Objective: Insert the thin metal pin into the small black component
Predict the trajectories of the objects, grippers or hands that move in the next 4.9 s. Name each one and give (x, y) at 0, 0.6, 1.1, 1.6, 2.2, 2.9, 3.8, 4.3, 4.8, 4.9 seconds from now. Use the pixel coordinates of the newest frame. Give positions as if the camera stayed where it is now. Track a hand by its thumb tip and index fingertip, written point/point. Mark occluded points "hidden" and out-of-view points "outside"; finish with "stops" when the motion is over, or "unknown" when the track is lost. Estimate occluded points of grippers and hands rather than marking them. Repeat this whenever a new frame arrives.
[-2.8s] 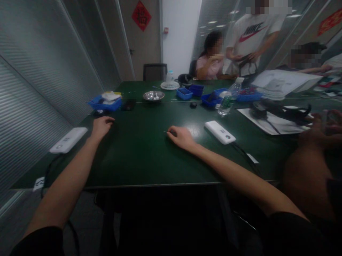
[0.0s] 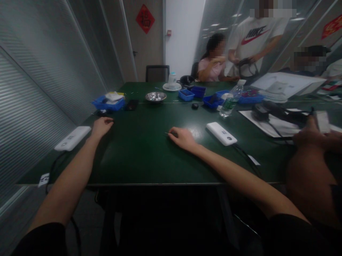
thin metal pin with black handle: (170, 134) (167, 139) (167, 139) (166, 138) (166, 139) (164, 138) (171, 129) stops
small black component: (111, 123) (154, 137) (155, 138) (155, 137) (157, 138) (157, 138) (157, 139) (150, 132) (113, 122) (112, 122)
left hand: (113, 123)/(113, 121) (155, 138)/(158, 136) (156, 140)/(159, 138) (156, 139)/(159, 138) (157, 140)/(161, 138) (158, 140)/(161, 138) (159, 142)/(161, 140) (150, 135)/(153, 132) (114, 123)/(115, 121) (113, 123)/(114, 121)
right hand: (170, 135)/(170, 134) (167, 142)/(165, 138) (167, 142)/(165, 139) (167, 142)/(165, 139) (166, 142)/(164, 139) (164, 143)/(162, 140) (170, 131)/(170, 131) stops

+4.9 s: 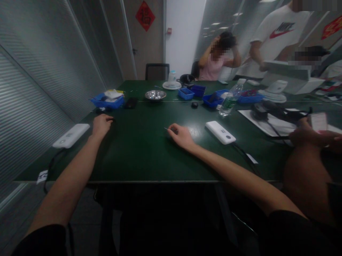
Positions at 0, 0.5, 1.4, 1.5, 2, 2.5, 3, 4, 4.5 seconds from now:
small black component: (111, 120) (109, 121) (109, 120) (108, 120) (108, 121) (108, 121) (110, 122) (110, 122) (155, 129)

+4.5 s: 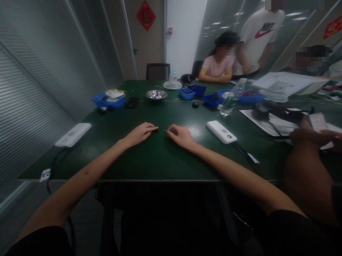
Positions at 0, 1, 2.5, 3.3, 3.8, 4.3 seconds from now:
small black component: (156, 129) (156, 135) (149, 130) (115, 120) (117, 119) (138, 125)
left hand: (151, 133)/(159, 128) (155, 136)/(160, 134) (148, 132)/(153, 130) (112, 122)/(117, 120) (116, 120)/(118, 116) (136, 127)/(138, 122)

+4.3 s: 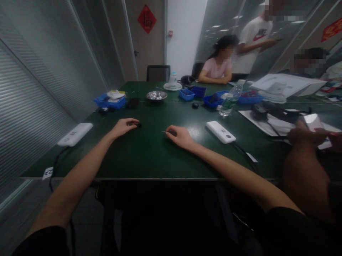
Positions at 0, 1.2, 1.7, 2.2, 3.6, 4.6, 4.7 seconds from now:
small black component: (138, 125) (158, 137) (158, 135) (154, 132) (118, 121) (142, 129) (149, 132)
left hand: (137, 127)/(139, 122) (157, 140)/(161, 137) (155, 138)/(157, 136) (152, 133)/(157, 130) (118, 123)/(119, 119) (142, 130)/(144, 124) (148, 133)/(152, 127)
right hand: (167, 134)/(166, 133) (164, 140)/(162, 138) (170, 131)/(169, 130) (169, 131)/(169, 130) (168, 132)/(168, 132) (166, 137)/(164, 135) (165, 139)/(163, 136)

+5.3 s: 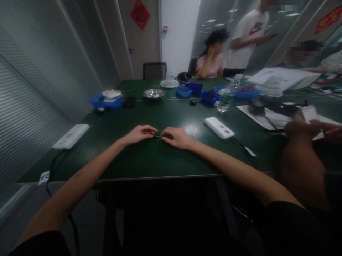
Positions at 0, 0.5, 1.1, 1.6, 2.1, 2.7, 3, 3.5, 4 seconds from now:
thin metal pin with black handle: (162, 136) (163, 136) (166, 129) stops
small black component: (153, 134) (156, 137) (158, 138) (156, 136) (150, 130) (106, 121) stops
left hand: (153, 137)/(158, 132) (155, 140)/(159, 134) (156, 141)/(161, 129) (155, 139)/(157, 137) (149, 132)/(153, 130) (104, 122)/(109, 120) (105, 122)/(110, 119) (106, 120)/(105, 115) (106, 121)/(105, 117)
right hand: (163, 139)/(161, 137) (163, 139)/(160, 138) (165, 131)/(164, 131) stops

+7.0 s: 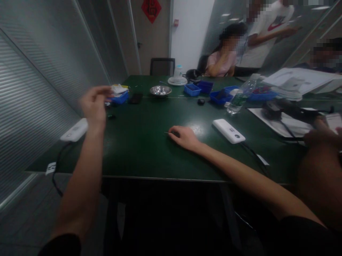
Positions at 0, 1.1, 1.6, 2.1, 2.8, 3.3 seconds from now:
small black component: (111, 117) (118, 115) (119, 115) (121, 116) stops
left hand: (114, 106)/(114, 103) (117, 115)/(117, 114) unknown

